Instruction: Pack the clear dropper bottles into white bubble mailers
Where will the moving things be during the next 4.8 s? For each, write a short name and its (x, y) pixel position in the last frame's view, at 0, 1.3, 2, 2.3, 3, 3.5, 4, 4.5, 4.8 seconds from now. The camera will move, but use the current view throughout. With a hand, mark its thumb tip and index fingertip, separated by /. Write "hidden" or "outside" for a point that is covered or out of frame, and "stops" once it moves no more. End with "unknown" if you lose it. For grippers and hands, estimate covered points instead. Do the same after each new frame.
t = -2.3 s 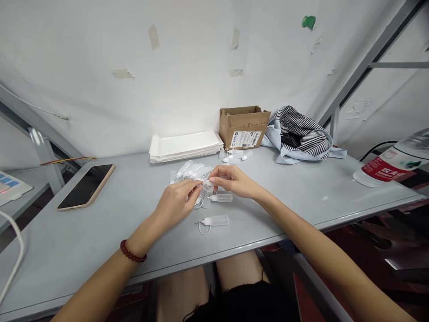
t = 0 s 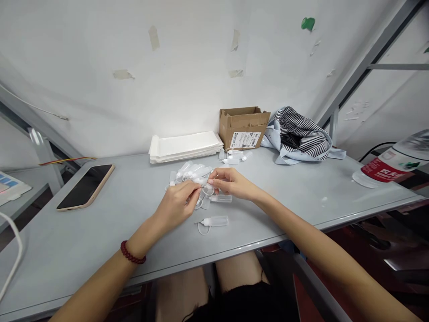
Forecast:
clear dropper bottle: (214, 183) (229, 182) (229, 182) (229, 182) hidden hidden hidden hidden hidden
clear dropper bottle: (239, 158) hidden (249, 161) (241, 156) (217, 183) (218, 188) stops
left hand: (199, 189)/(204, 192) (194, 183)/(194, 184) (185, 178)/(187, 177) (187, 178)/(189, 177) (198, 182)/(201, 180) (201, 186)/(202, 189) (204, 189)/(206, 194) stops
right hand: (207, 182)/(211, 186) (232, 158)/(231, 158) (250, 164)/(243, 161) (238, 156)/(234, 154) (216, 183)/(211, 187) (214, 185)/(210, 189) (215, 182)/(210, 183) stops

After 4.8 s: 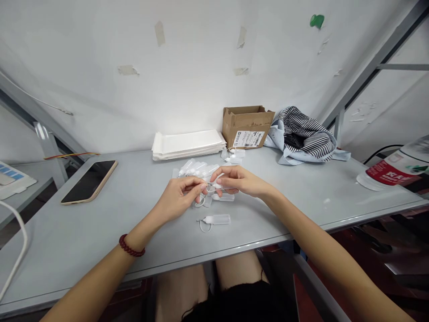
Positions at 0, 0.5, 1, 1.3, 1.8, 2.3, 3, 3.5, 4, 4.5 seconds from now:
right hand: (217, 181)/(212, 183) (217, 180)/(212, 183) (216, 181)/(211, 184) (215, 181)/(211, 182) (215, 181)/(214, 184) (214, 187)/(214, 185) (214, 179)/(216, 181) (211, 185)/(214, 185) (211, 187)/(213, 186) (225, 160)/(226, 162)

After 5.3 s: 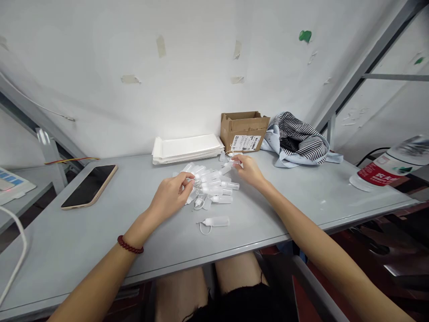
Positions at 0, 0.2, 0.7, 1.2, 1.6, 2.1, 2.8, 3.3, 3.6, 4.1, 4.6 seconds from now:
clear dropper bottle: (235, 164) (226, 157) (221, 164) (216, 168) (214, 173) (213, 173) (213, 174) (212, 176) (211, 177) (215, 173) (214, 174)
left hand: (193, 181)/(194, 181) (194, 182)/(195, 182) (203, 186)/(202, 176) (199, 181)/(198, 184) stops
right hand: (235, 164)/(230, 160) (233, 156)/(231, 155) (226, 159)/(222, 163) (223, 162)/(222, 166) (220, 165)/(221, 169) (219, 167)/(221, 171) (220, 166)/(221, 170) (217, 170)/(218, 172) (214, 172)/(217, 174) (220, 166)/(223, 170) (219, 167)/(221, 170)

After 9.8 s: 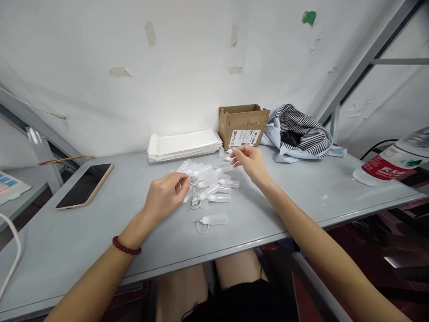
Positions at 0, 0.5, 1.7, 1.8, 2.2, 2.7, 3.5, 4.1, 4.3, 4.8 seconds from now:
clear dropper bottle: (233, 159) (234, 159) (240, 156) (234, 157) (220, 174) (215, 180) (213, 183) stops
left hand: (186, 180)/(189, 182) (179, 174)/(182, 177) (182, 174)/(183, 173) (183, 175)/(185, 173) (193, 184)/(194, 182) (193, 182)/(196, 182) (193, 182)/(200, 184) stops
right hand: (231, 147)/(233, 154) (238, 162)/(231, 159) (237, 160)/(235, 156) (231, 157)/(229, 154) (216, 173)/(213, 171) (210, 180)/(208, 180) (208, 184)/(207, 184) stops

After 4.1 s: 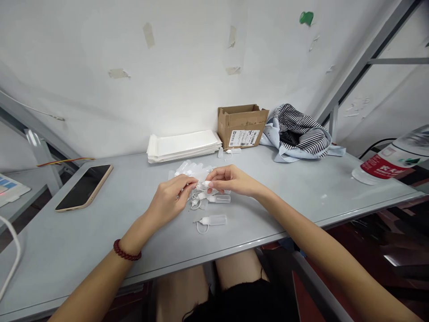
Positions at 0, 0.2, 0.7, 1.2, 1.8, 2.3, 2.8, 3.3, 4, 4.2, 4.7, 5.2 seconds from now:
left hand: (194, 184)/(200, 186) (194, 185)/(200, 186) (194, 185)/(202, 186) (195, 187)/(202, 189) (195, 183)/(200, 184) (195, 187)/(200, 188) (196, 187)/(201, 190) (198, 185)/(201, 185) (198, 186)/(201, 189) (188, 178)/(189, 180) (180, 171)/(181, 173) (183, 172)/(182, 174)
right hand: (208, 186)/(206, 186) (208, 185)/(206, 185) (208, 184)/(206, 186) (206, 186)/(204, 187) (208, 181)/(205, 183) (207, 185)/(204, 186) (206, 185)/(201, 188) (209, 183)/(203, 185) (207, 175)/(212, 186) (229, 150)/(227, 157) (238, 159)/(232, 151) (237, 158)/(235, 151)

